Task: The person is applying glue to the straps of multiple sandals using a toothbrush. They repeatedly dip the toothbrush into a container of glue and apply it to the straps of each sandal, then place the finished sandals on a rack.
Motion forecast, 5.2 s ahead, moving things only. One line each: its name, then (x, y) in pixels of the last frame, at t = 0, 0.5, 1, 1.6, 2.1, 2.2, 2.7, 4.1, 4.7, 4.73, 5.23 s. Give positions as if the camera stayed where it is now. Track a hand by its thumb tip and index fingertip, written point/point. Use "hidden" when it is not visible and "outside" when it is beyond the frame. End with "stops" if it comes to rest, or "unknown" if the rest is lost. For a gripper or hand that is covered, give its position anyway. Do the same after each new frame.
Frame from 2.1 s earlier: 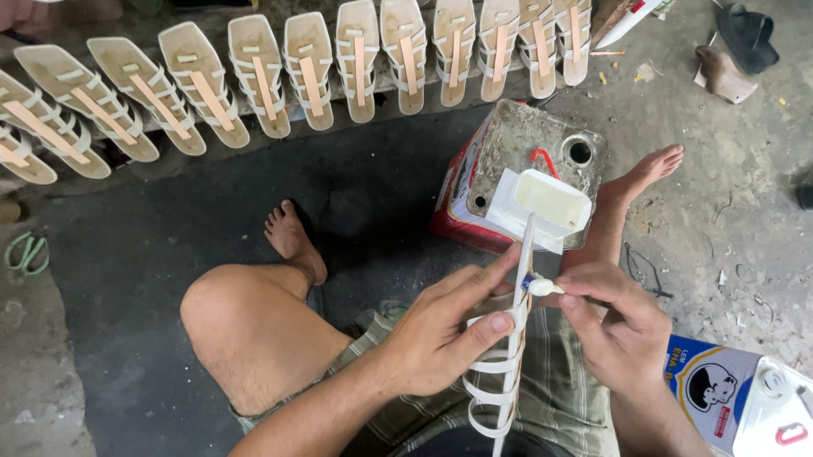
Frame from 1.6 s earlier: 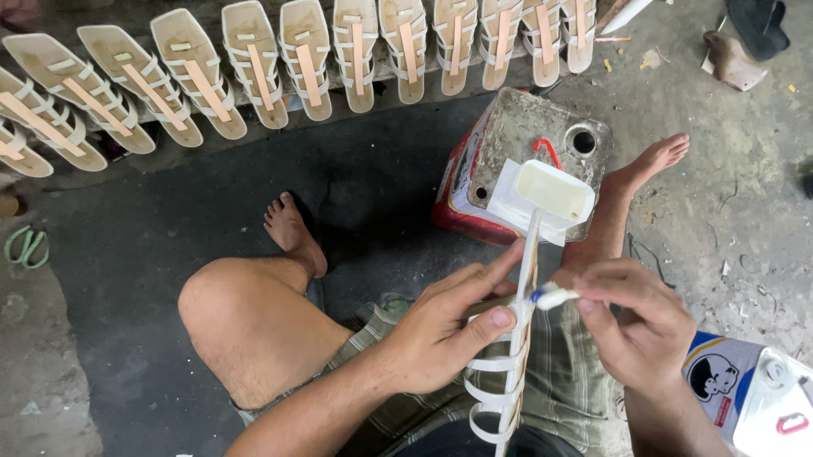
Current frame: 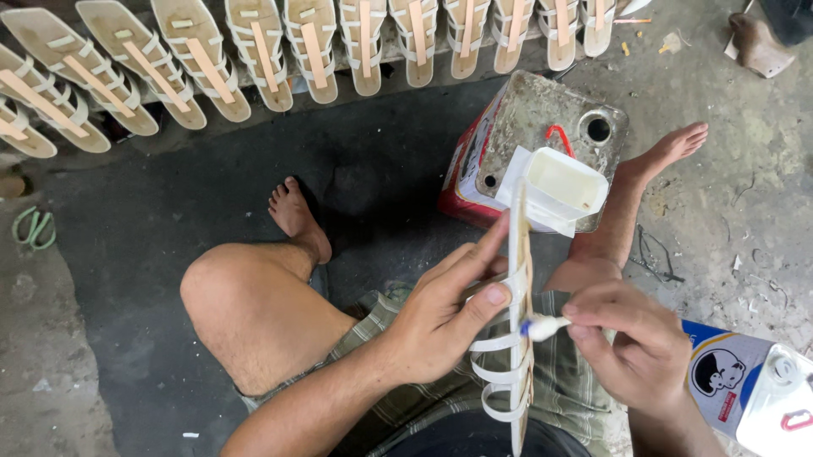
white and blue toothbrush: (560, 322) (579, 203) (603, 221) (558, 313) (563, 310) (558, 320) (561, 348) (566, 332) (568, 347) (565, 346) (584, 372)
white strappy sandal with tan sole: (520, 320) (511, 316) (518, 297) (525, 306) (525, 308) (522, 305) (516, 294) (511, 288) (509, 285) (510, 286) (507, 297)
left hand: (507, 292)/(504, 214) (474, 253)/(484, 211) (490, 278)/(494, 232) (508, 310)/(510, 270) (510, 316)/(511, 274) (507, 314)/(508, 271) (501, 302)/(500, 260) (498, 301)/(495, 260) (497, 298)/(494, 257) (497, 298)/(493, 257) (482, 284)/(489, 251)
right hand: (570, 316)/(574, 306) (590, 229)/(593, 219) (619, 226)/(618, 217) (570, 317)/(573, 305) (577, 314)/(582, 305) (571, 322)/(573, 312) (572, 343)/(578, 329) (581, 338)/(581, 323) (575, 347)/(582, 333) (575, 345)/(582, 333) (591, 375)/(580, 346)

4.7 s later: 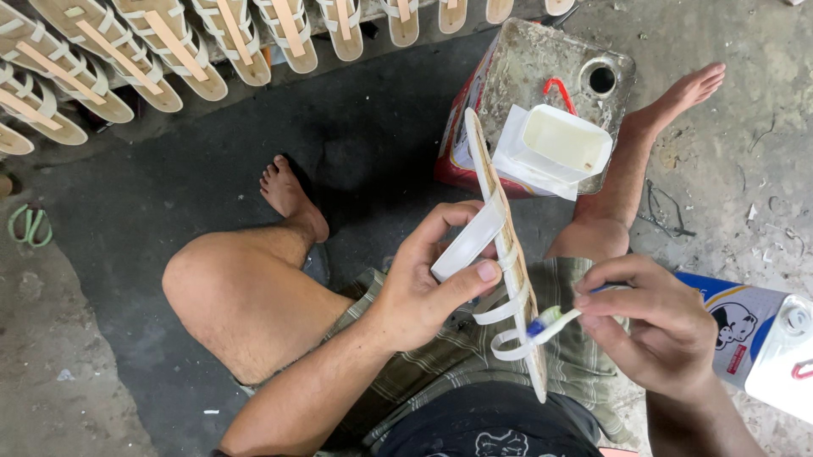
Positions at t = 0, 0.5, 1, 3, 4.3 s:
white and blue toothbrush: (569, 316) (591, 341) (529, 350) hidden (586, 156)
white strappy sandal with tan sole: (507, 256) (504, 268) (460, 329) hidden hidden
left hand: (492, 271)/(488, 226) (476, 257)/(484, 219) (446, 244)/(498, 246) (321, 108)/(358, 97) (484, 255)/(449, 167)
right hand: (580, 314)/(588, 301) (598, 343)/(586, 314) (537, 337)/(529, 306) unknown

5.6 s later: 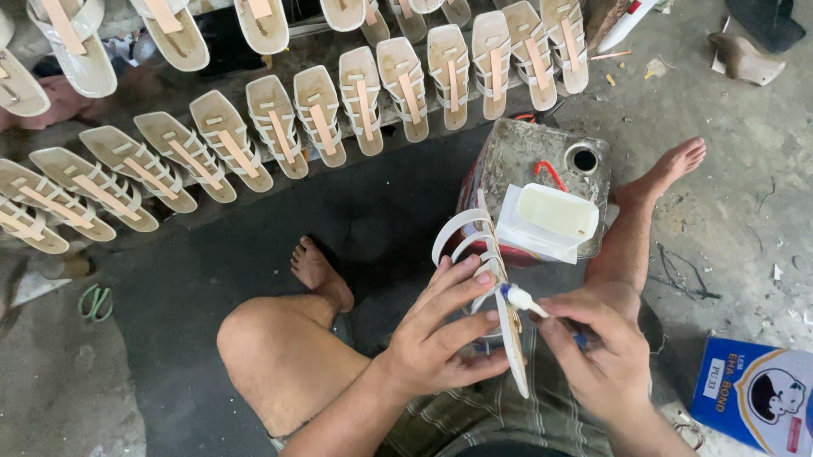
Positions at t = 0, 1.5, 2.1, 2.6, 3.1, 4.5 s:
white and blue toothbrush: (539, 310) (543, 335) (542, 332) (544, 325) (544, 309) (531, 319)
white strappy sandal with tan sole: (498, 289) (504, 323) (501, 325) (491, 356) (488, 374) (483, 368)
left hand: (511, 351)/(490, 312) (510, 377)/(488, 303) (505, 381)/(490, 289) (486, 362)/(500, 278) (478, 344)/(501, 281) (444, 301)/(489, 280)

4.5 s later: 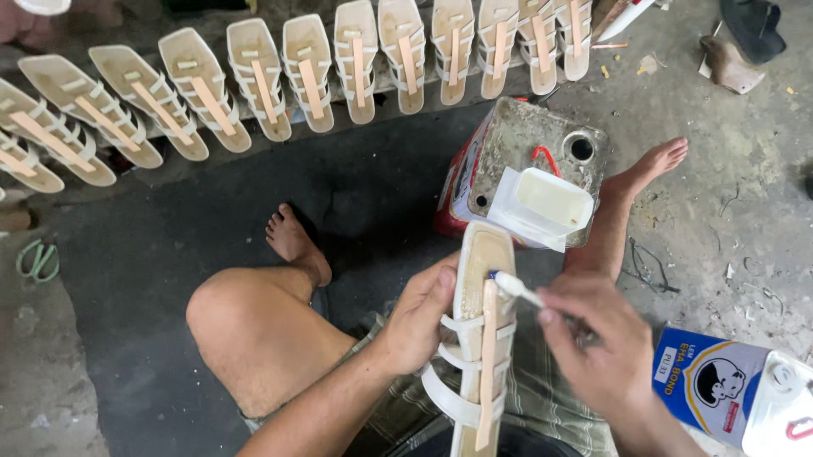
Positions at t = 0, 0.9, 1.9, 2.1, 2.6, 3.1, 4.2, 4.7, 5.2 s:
white and blue toothbrush: (532, 298) (582, 237) (561, 299) (546, 298) (549, 300) (558, 304) (553, 329) (546, 337) (558, 334)
white strappy sandal with tan sole: (483, 345) (474, 329) (509, 345) (515, 346) (512, 341) (513, 343) (514, 337) (506, 323) (511, 327)
left hand: (449, 274)/(492, 256) (422, 238)/(499, 263) (476, 275)/(513, 263) (486, 287)/(503, 262) (486, 285)/(499, 256) (492, 292)/(503, 262) (498, 342)/(488, 244) (492, 333)/(475, 237) (496, 343)/(486, 244)
right hand: (548, 309)/(551, 295) (592, 256)/(590, 241) (573, 308)/(571, 293) (558, 307)/(557, 292) (566, 307)/(566, 294) (575, 303)/(574, 289) (568, 326)/(571, 314) (563, 336)/(565, 321) (571, 335)/(575, 325)

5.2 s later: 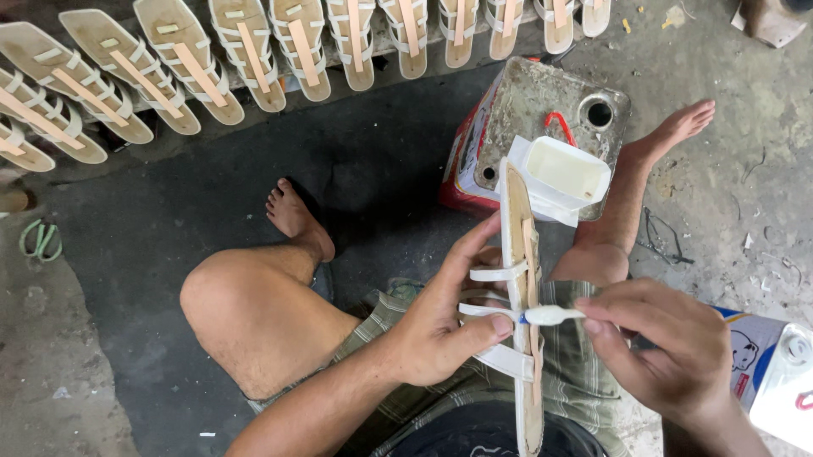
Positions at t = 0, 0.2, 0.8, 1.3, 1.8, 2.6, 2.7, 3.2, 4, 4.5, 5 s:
white and blue toothbrush: (573, 314) (573, 300) (572, 256) (608, 325) (575, 253) (590, 251) (562, 271) (534, 286) (507, 307) (516, 305) (527, 306)
white strappy sandal with tan sole: (523, 308) (525, 311) (518, 322) (492, 239) (463, 196) (495, 221) (499, 225) (504, 227) (480, 215) (485, 216) (488, 219)
left hand: (507, 326)/(497, 218) (504, 327)/(493, 222) (491, 343)/(494, 242) (441, 270)/(419, 189) (417, 234)/(485, 223) (451, 241)/(502, 254) (457, 247)/(504, 262) (465, 259)/(500, 290) (444, 250)/(488, 234) (454, 255)/(487, 214) (457, 264)/(493, 231)
right hand: (588, 315)/(593, 304) (584, 309)/(590, 294) (575, 274)/(585, 265) (541, 345)/(528, 313) (563, 269)/(561, 244) (600, 262)/(595, 244) (576, 277)/(573, 262) (550, 283)/(553, 275) (524, 306)/(527, 297) (532, 307)/(536, 298) (543, 305)/(547, 295)

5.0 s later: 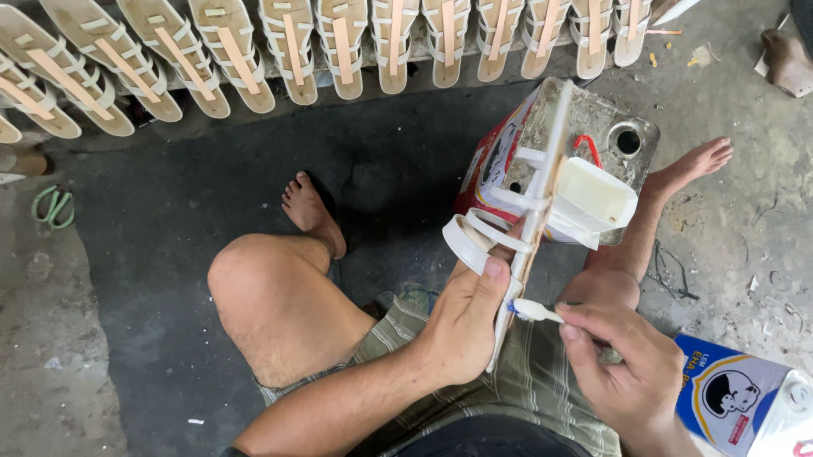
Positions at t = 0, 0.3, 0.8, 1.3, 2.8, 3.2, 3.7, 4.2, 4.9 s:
white and blue toothbrush: (554, 317) (622, 256) (638, 219) (528, 293) (526, 321) (539, 331) (631, 349) (640, 233) (614, 269)
white strappy sandal with tan sole: (530, 226) (527, 235) (491, 218) (493, 212) (512, 224) (516, 241) (551, 250) (525, 259) (545, 282)
left hand: (498, 266)/(529, 239) (485, 251)/(529, 269) (452, 225)/(491, 215) (465, 237)/(498, 216) (482, 231)/(524, 228) (485, 231)/(531, 247) (534, 295)/(528, 272) (529, 299)/(505, 243) (525, 312)/(521, 243)
right hand: (571, 318)/(576, 309) (619, 257)/(627, 246) (633, 228)/(633, 220) (539, 301)/(539, 287) (535, 319)/(538, 312) (554, 329)/(550, 315) (574, 291)/(608, 294) (616, 248)/(623, 233) (617, 285)/(614, 266)

